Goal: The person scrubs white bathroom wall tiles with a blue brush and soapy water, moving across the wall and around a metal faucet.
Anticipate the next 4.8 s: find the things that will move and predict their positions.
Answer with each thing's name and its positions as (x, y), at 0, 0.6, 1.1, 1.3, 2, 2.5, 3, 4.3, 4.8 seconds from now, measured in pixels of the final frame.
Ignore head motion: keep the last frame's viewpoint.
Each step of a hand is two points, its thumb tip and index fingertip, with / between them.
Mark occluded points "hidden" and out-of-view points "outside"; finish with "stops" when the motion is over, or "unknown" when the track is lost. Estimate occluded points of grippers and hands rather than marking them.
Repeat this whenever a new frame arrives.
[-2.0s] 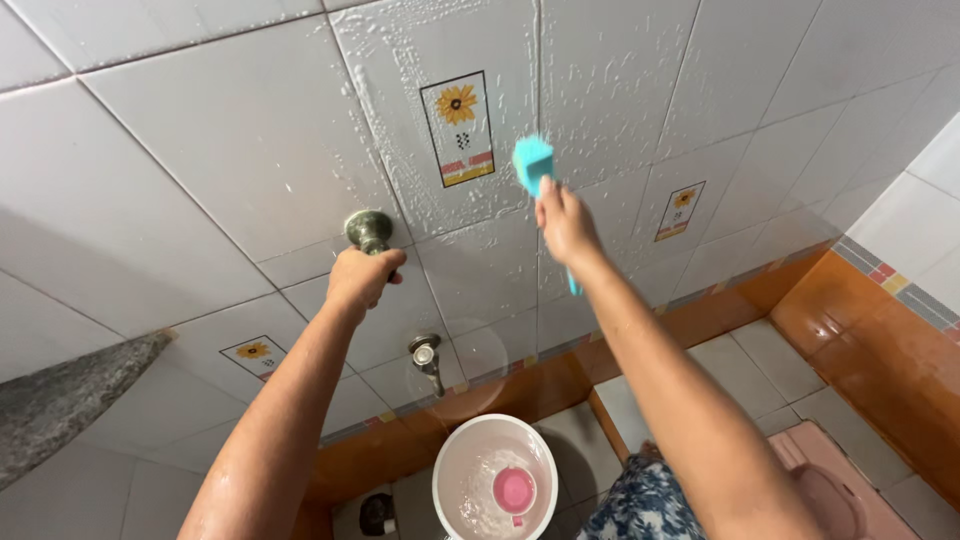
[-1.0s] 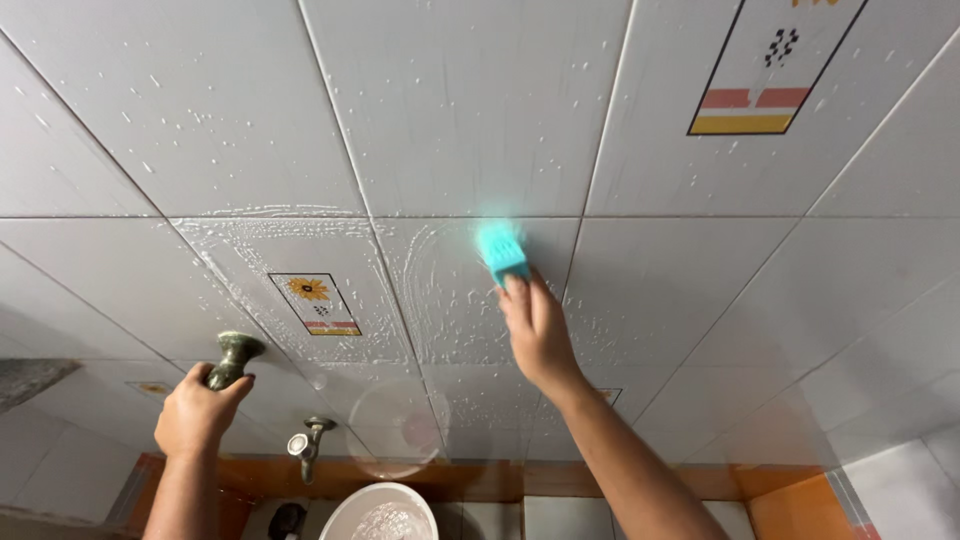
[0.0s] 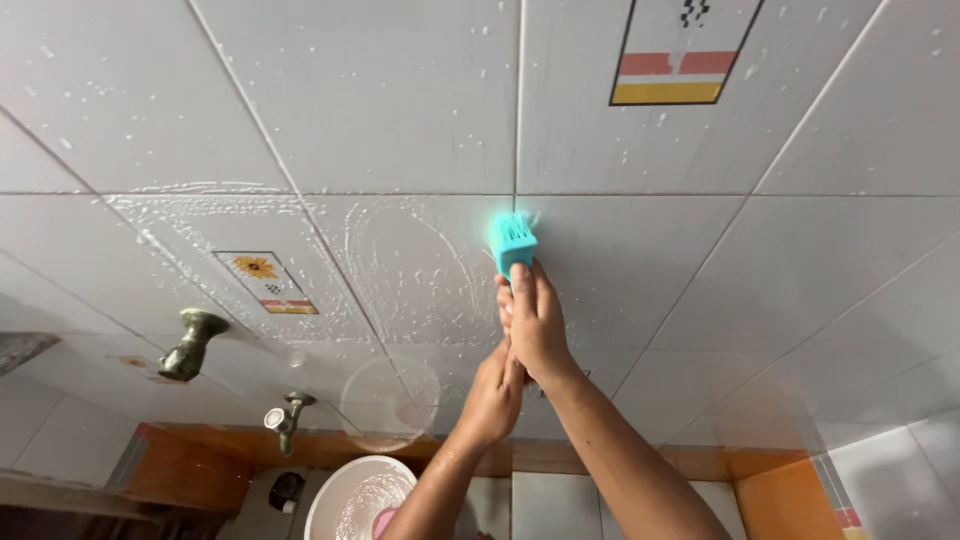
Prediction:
turquoise scrub brush: (514, 252) (728, 248) (720, 240) (708, 255) (679, 296) (733, 224) (726, 211) (693, 249) (620, 336)
left hand: (515, 350)/(528, 353) (668, 350)/(672, 375) (689, 349)/(696, 387) (680, 365)/(686, 402) (652, 380)/(663, 419) (690, 330)/(704, 321) (689, 316)/(697, 303) (672, 340)/(678, 323) (606, 409)/(621, 426)
right hand: (520, 271)/(500, 288) (732, 270)/(695, 279) (740, 257)/(707, 277) (725, 275)/(695, 290) (690, 307)/(664, 316) (733, 245)/(711, 243) (730, 230)/(702, 242) (702, 261)/(674, 276) (622, 339)/(606, 356)

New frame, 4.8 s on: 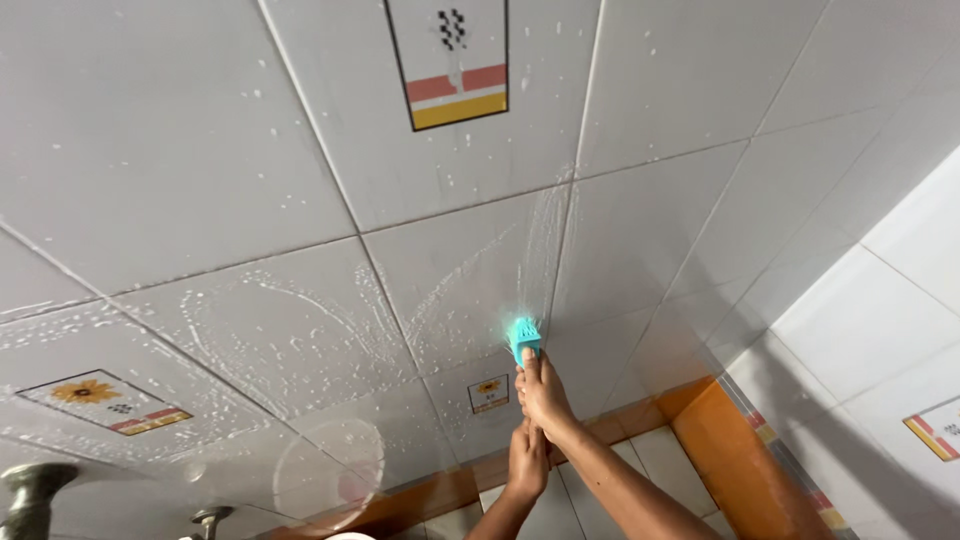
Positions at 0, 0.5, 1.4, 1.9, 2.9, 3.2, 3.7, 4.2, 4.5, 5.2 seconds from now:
turquoise scrub brush: (525, 341) (478, 247) (355, 316) (273, 308) (400, 302) (439, 342) (233, 407) (215, 393) (384, 310) (543, 223)
left hand: (535, 414)/(553, 424) (504, 341)/(522, 358) (365, 390)/(386, 396) (313, 378)/(347, 381) (392, 371)/(396, 376) (416, 407)/(415, 423) (281, 462)/(316, 459) (277, 446)/(310, 432) (427, 346)/(441, 342) (338, 291)/(300, 265)
right hand: (524, 345)/(517, 365) (484, 263)/(474, 277) (482, 256)/(524, 201) (480, 282)/(511, 228) (487, 330)/(516, 281) (482, 326)/(524, 282) (498, 314)/(511, 275) (503, 274)/(507, 228) (401, 339)/(425, 262) (538, 245)/(531, 213)

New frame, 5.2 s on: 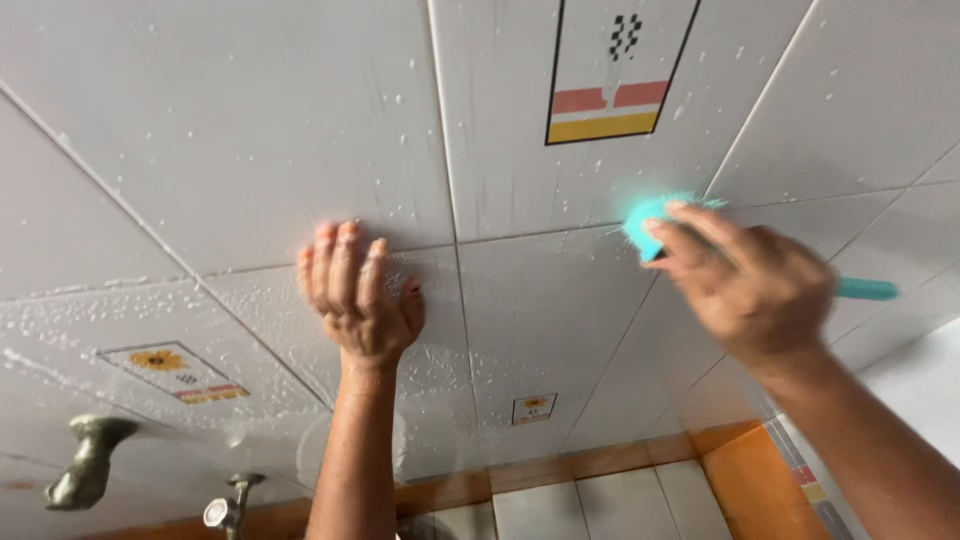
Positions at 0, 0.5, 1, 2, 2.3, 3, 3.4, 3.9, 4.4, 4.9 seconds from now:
turquoise scrub brush: (660, 228) (684, 220) (726, 232) (914, 218) (739, 226) (859, 246) (778, 313) (656, 318) (623, 354) (634, 337)
left hand: (415, 268)/(381, 235) (421, 259)/(371, 221) (411, 257)/(381, 223) (494, 288)/(492, 252) (493, 284)/(493, 249) (485, 283)/(488, 245) (490, 274)/(488, 241) (491, 283)/(495, 249) stops
right hand: (646, 251)/(650, 215) (654, 237)/(639, 214) (730, 233)/(725, 223) (920, 231)/(948, 197) (759, 254)/(759, 228) (864, 252)/(865, 244) (777, 306)/(782, 299) (652, 324)/(657, 302) (619, 356)/(623, 355) (632, 341)/(643, 341)

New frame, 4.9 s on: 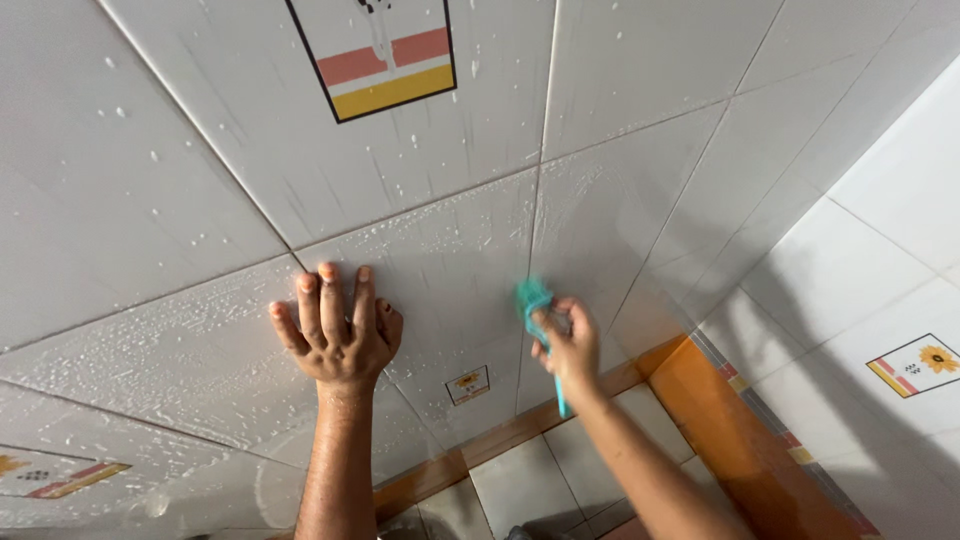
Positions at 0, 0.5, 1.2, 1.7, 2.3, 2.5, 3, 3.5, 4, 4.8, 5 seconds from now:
turquoise scrub brush: (535, 306) (569, 180) (553, 277) (615, 188) (616, 212) (590, 269) (613, 265) (698, 128) (651, 216) (546, 314) (563, 262)
left hand: (372, 296)/(364, 264) (401, 305)/(363, 271) (401, 312)/(367, 284) (496, 271)/(484, 224) (503, 272)/(518, 231) (499, 288)/(523, 253) (519, 293)/(537, 247) (520, 281)/(537, 262) (517, 313)/(532, 295) (459, 384)/(427, 334) (454, 371)/(413, 331)
right hand: (533, 310)/(545, 307) (578, 200)/(590, 192) (557, 289)/(557, 273) (636, 206)/(629, 196) (621, 226)/(624, 211) (598, 286)/(588, 274) (630, 276)/(618, 259) (717, 147)/(723, 124) (664, 231)/(669, 214) (547, 318)/(552, 297) (567, 284)/(582, 249)

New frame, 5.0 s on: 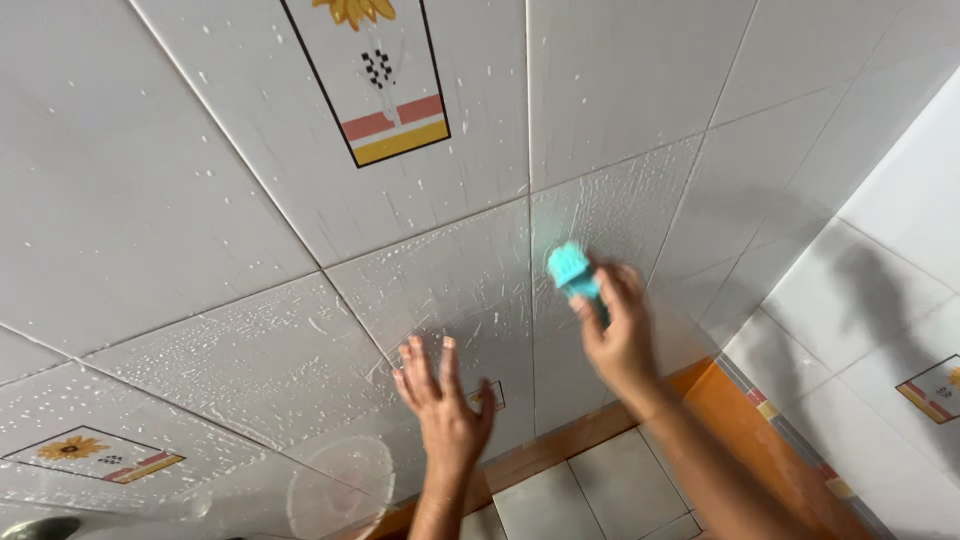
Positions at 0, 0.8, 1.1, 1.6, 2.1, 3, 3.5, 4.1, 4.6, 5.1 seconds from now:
turquoise scrub brush: (574, 276) (472, 256) (646, 181) (674, 173) (701, 143) (550, 204) (543, 320) (536, 285) (520, 243) (454, 279)
left hand: (479, 376)/(442, 338) (452, 295)/(387, 277) (425, 295)/(383, 263) (443, 287)/(387, 261) (551, 275)/(540, 237) (586, 285)/(582, 260) (554, 380)/(579, 397) (555, 344)/(584, 346) (526, 306)/(556, 311) (475, 328)/(497, 336)
right hand: (579, 296)/(590, 264) (493, 272)/(495, 238) (657, 194)/(672, 180) (681, 190)/(700, 173) (717, 148)/(725, 142) (570, 208)/(564, 185) (543, 328)/(547, 318) (541, 297)/(545, 289) (523, 257)/(532, 255) (509, 241)/(531, 196)

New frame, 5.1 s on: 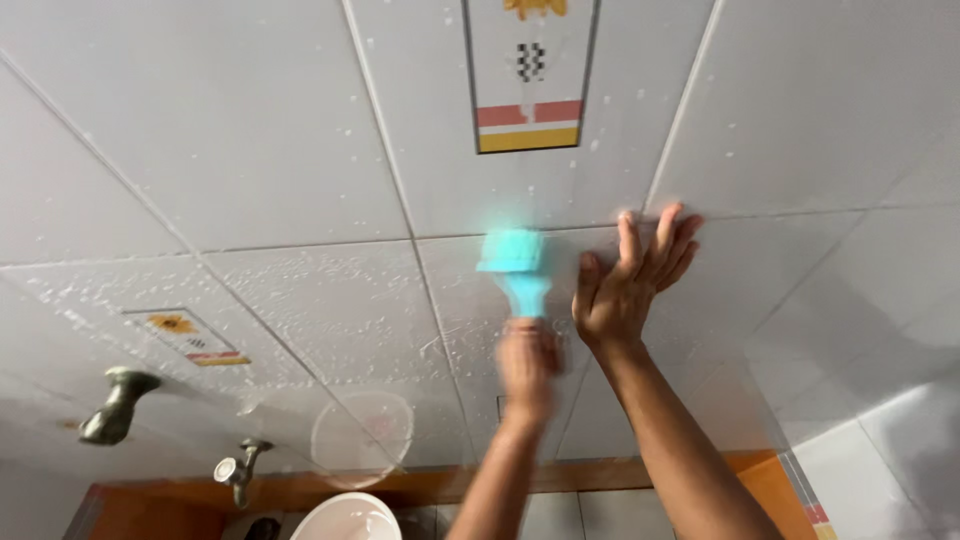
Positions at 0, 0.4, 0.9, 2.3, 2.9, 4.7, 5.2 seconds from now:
turquoise scrub brush: (518, 270) (409, 297) (484, 328) (412, 381) (353, 385) (419, 384) (582, 371)
left hand: (522, 326)/(541, 340) (430, 345)/(456, 368) (478, 369)/(495, 389) (418, 418)/(452, 440) (367, 407)/(381, 397) (436, 394)/(450, 388) (584, 385)/(593, 380)
right hand: (590, 252)/(629, 214) (588, 276)/(610, 234) (551, 321)/(536, 297) (510, 320)/(504, 311) (519, 322)/(513, 318) (608, 318)/(609, 299) (612, 323)/(591, 301)

